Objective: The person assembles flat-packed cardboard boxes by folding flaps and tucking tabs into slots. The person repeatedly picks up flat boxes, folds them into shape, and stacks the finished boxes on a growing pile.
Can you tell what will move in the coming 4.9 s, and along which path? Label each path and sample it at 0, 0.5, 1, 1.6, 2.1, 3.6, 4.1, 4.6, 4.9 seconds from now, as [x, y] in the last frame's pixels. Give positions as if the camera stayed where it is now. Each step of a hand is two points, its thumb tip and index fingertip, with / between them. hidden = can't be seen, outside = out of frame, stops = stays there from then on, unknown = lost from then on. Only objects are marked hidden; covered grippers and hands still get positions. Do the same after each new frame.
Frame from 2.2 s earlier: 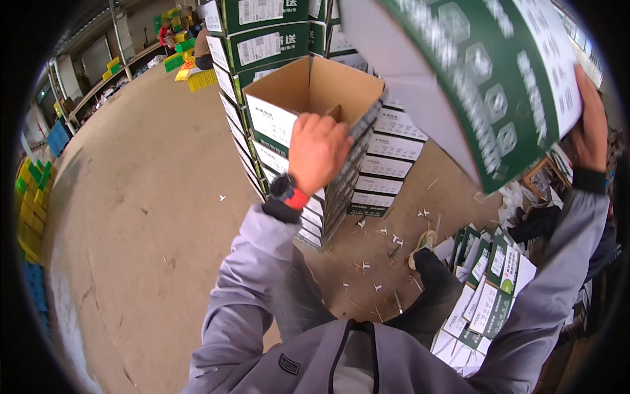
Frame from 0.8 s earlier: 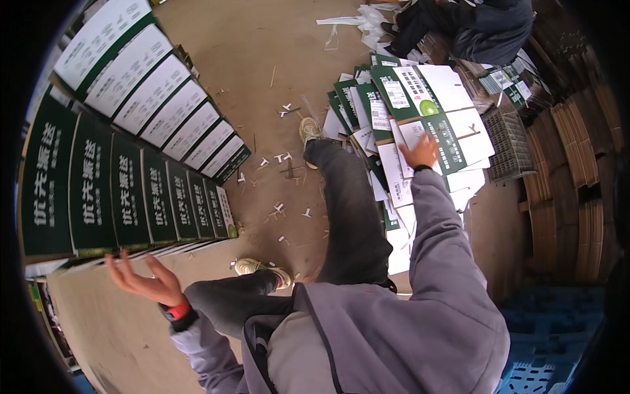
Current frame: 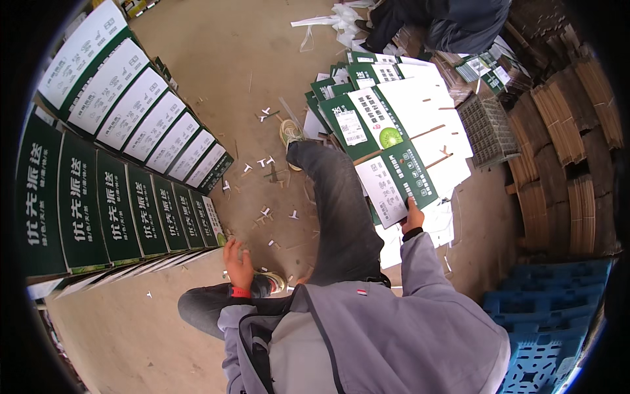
green and white cardboard box: [396, 143] [358, 93] [203, 184] [251, 208] [253, 203] [269, 220] [274, 221] [271, 226] [263, 225]
left hand: [245, 253]/[241, 243] [211, 208]/[192, 191] [155, 279]/[145, 265] [203, 244]/[182, 247] [200, 240]/[187, 240] [268, 231]/[261, 213] [283, 228]/[279, 207] [277, 219]/[275, 200] [215, 204]/[204, 194]
right hand: [412, 196]/[407, 196] [426, 170]/[422, 159] [299, 106]/[299, 91] [297, 142]/[304, 127] [299, 147]/[304, 123] [275, 214]/[265, 184] [283, 221]/[283, 189] [308, 262]/[289, 253] [293, 258]/[287, 257]

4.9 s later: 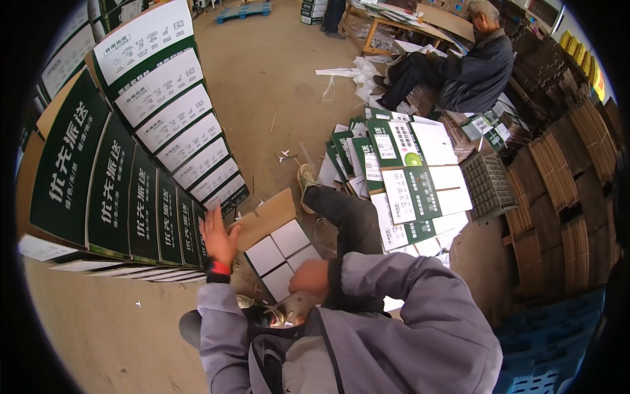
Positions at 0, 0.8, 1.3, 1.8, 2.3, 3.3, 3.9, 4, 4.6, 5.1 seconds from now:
green and white cardboard box: [281, 256] [273, 255] [269, 250] [269, 250] [270, 247] [268, 246] [284, 263] [284, 263] [274, 264] [254, 195]
left hand: [235, 230]/[226, 217] [258, 285]/[235, 265] [270, 280]/[261, 258] [271, 264]/[244, 249] [283, 253]/[262, 241] [231, 276]/[244, 271] [260, 285]/[253, 281] [260, 285]/[253, 281] [255, 286]/[252, 287] [159, 265]/[136, 244]
right hand: [305, 290]/[299, 290] [322, 265]/[307, 230] [299, 264]/[285, 245] [283, 246]/[290, 219] [281, 246]/[278, 230] [307, 243]/[307, 253] [297, 269]/[299, 271] [297, 269]/[299, 271] [306, 284]/[306, 271] [314, 201]/[318, 192]

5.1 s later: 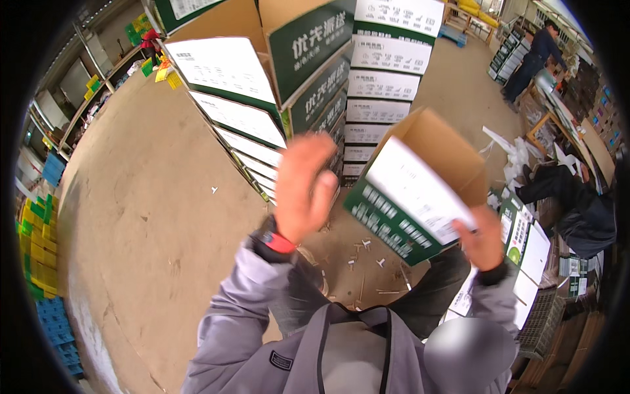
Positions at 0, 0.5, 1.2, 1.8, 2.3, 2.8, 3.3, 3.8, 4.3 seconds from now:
green and white cardboard box: [418, 187] outside [248, 5] outside [244, 61] stops
green and white cardboard box: [522, 241] [522, 241] [522, 241] [522, 241] [510, 264] [517, 262] [502, 205] [375, 195] [390, 218]
left hand: [328, 173]/[327, 143] [297, 65]/[303, 36] [302, 95]/[295, 76] [239, 44]/[222, 32] unknown

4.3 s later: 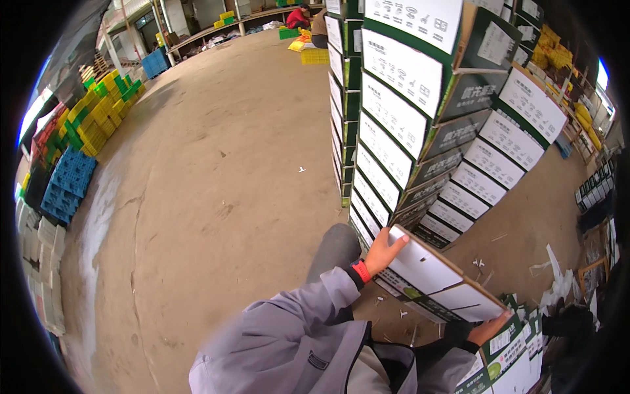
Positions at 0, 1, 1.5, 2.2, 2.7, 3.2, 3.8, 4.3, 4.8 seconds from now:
green and white cardboard box: [443, 281] [426, 277] [430, 291] [435, 290] [431, 290] [411, 296] [410, 295] [403, 298] [442, 281]
left hand: [405, 238]/[395, 232] [387, 248]/[384, 246] [389, 267]/[389, 252] [413, 271]/[420, 262] [376, 275]/[388, 280] [383, 299]/[383, 299] [390, 305]/[403, 300] [390, 306]/[407, 298] [400, 245]/[402, 240]
right hand: [507, 315]/[506, 310] [455, 300]/[468, 282] [453, 299]/[467, 286] [469, 257]/[482, 253] [449, 322]/[443, 311] [408, 319]/[409, 319] [404, 301]/[419, 283] [411, 313]/[414, 301] [445, 317]/[454, 306]

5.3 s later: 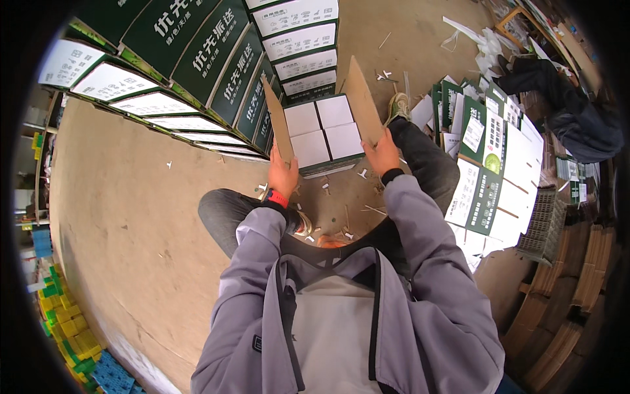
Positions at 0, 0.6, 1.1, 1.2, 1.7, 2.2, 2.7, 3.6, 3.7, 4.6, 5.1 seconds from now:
green and white cardboard box: [323, 130] [328, 149] [334, 150] [333, 150] [331, 149] [332, 148] [331, 148] [329, 154] [328, 155] [327, 155] [330, 160]
left hand: [295, 160]/[277, 137] [309, 173]/[298, 149] [321, 162]/[312, 141] [335, 164]/[327, 149] [345, 148]/[329, 143] [326, 145]/[325, 146] [313, 168]/[304, 146] [322, 176]/[325, 169] [327, 176]/[329, 166] [343, 175]/[336, 144] [329, 154]/[318, 137]
right hand: [369, 146]/[377, 117] [354, 172]/[355, 144] [353, 147]/[364, 134] [354, 147]/[364, 134] [355, 140]/[365, 132] [357, 138]/[366, 133] [357, 137]/[365, 132] [343, 151]/[361, 132] [341, 152]/[358, 132] [337, 149]/[348, 132] [348, 150]/[358, 136]

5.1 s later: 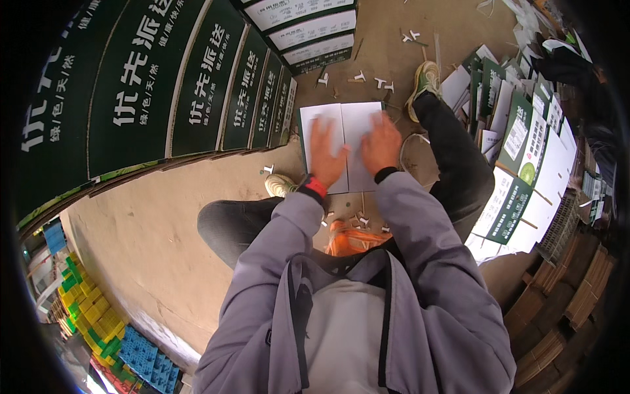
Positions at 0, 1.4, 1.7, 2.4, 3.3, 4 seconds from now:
green and white cardboard box: [344, 147] [368, 154] [366, 154] [375, 126] hidden hidden
left hand: [342, 143]/[327, 118] [314, 171]/[312, 156] [315, 168]/[310, 155] [314, 149]/[309, 154] [304, 165]/[302, 157] [300, 165]/[298, 148]
right hand: [365, 132]/[377, 114] [366, 153]/[365, 154] [362, 152]/[362, 154] [398, 193]/[404, 184] unknown

